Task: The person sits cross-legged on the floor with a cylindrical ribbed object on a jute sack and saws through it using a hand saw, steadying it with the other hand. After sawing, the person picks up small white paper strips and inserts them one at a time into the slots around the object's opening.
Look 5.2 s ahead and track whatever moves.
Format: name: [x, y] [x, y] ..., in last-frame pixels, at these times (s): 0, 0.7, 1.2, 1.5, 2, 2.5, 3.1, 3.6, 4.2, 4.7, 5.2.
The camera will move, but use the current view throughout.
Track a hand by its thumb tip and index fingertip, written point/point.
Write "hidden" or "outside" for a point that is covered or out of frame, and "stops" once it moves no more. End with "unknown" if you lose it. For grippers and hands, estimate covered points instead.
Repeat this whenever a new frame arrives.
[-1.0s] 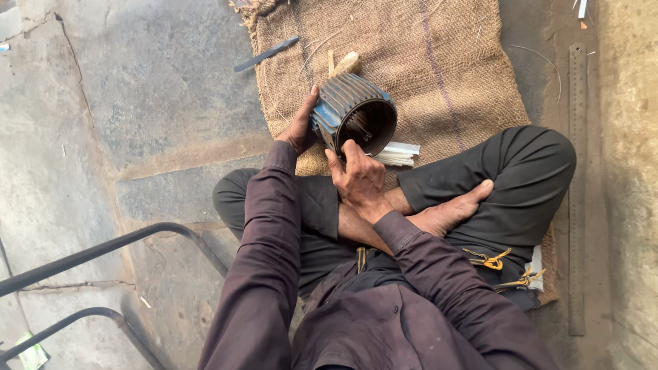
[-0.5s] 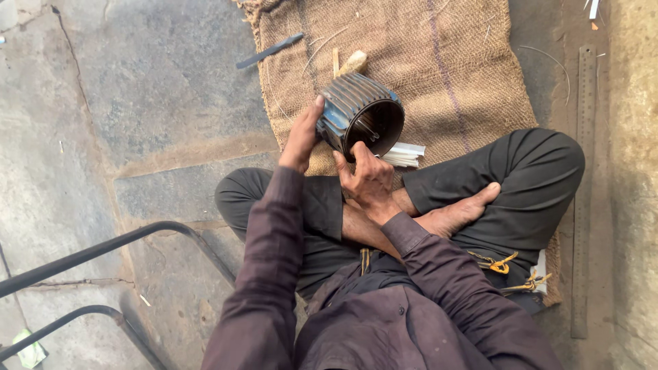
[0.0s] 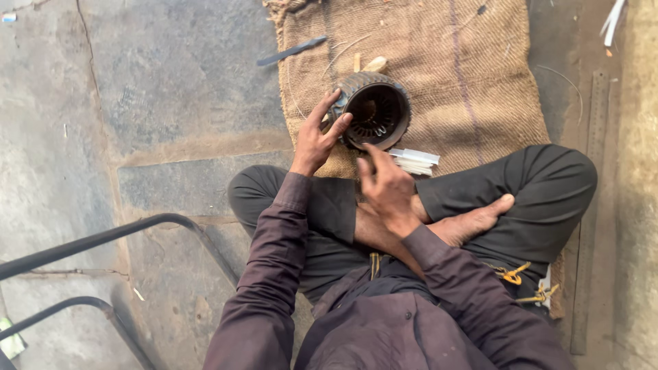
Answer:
ribbed cylindrical motor stator: [371, 111] [377, 110] [376, 110] [376, 109] [380, 107] [380, 107] [368, 109] [381, 107] [389, 105] stops
small white paper strip: hidden hidden hidden hidden [425, 145] [429, 144] [432, 141] [413, 133] [396, 132] [399, 129] hidden
left hand: [349, 117]/[339, 89] [362, 119]/[346, 90] [361, 116]/[344, 90] [357, 114]/[345, 89] [337, 102]/[342, 86] [336, 99]/[341, 86] [320, 100]/[328, 87] [336, 96]/[339, 83] [340, 93]/[347, 79] stops
right hand: [359, 157]/[366, 143] [392, 149]/[391, 133] [428, 164]/[434, 153] [427, 158]/[428, 146] [432, 152]/[435, 145] [432, 152]/[433, 133] [429, 147]/[437, 136] [415, 135]/[420, 131] [401, 133]/[403, 129] [401, 130]/[407, 130] [400, 134]/[401, 128]

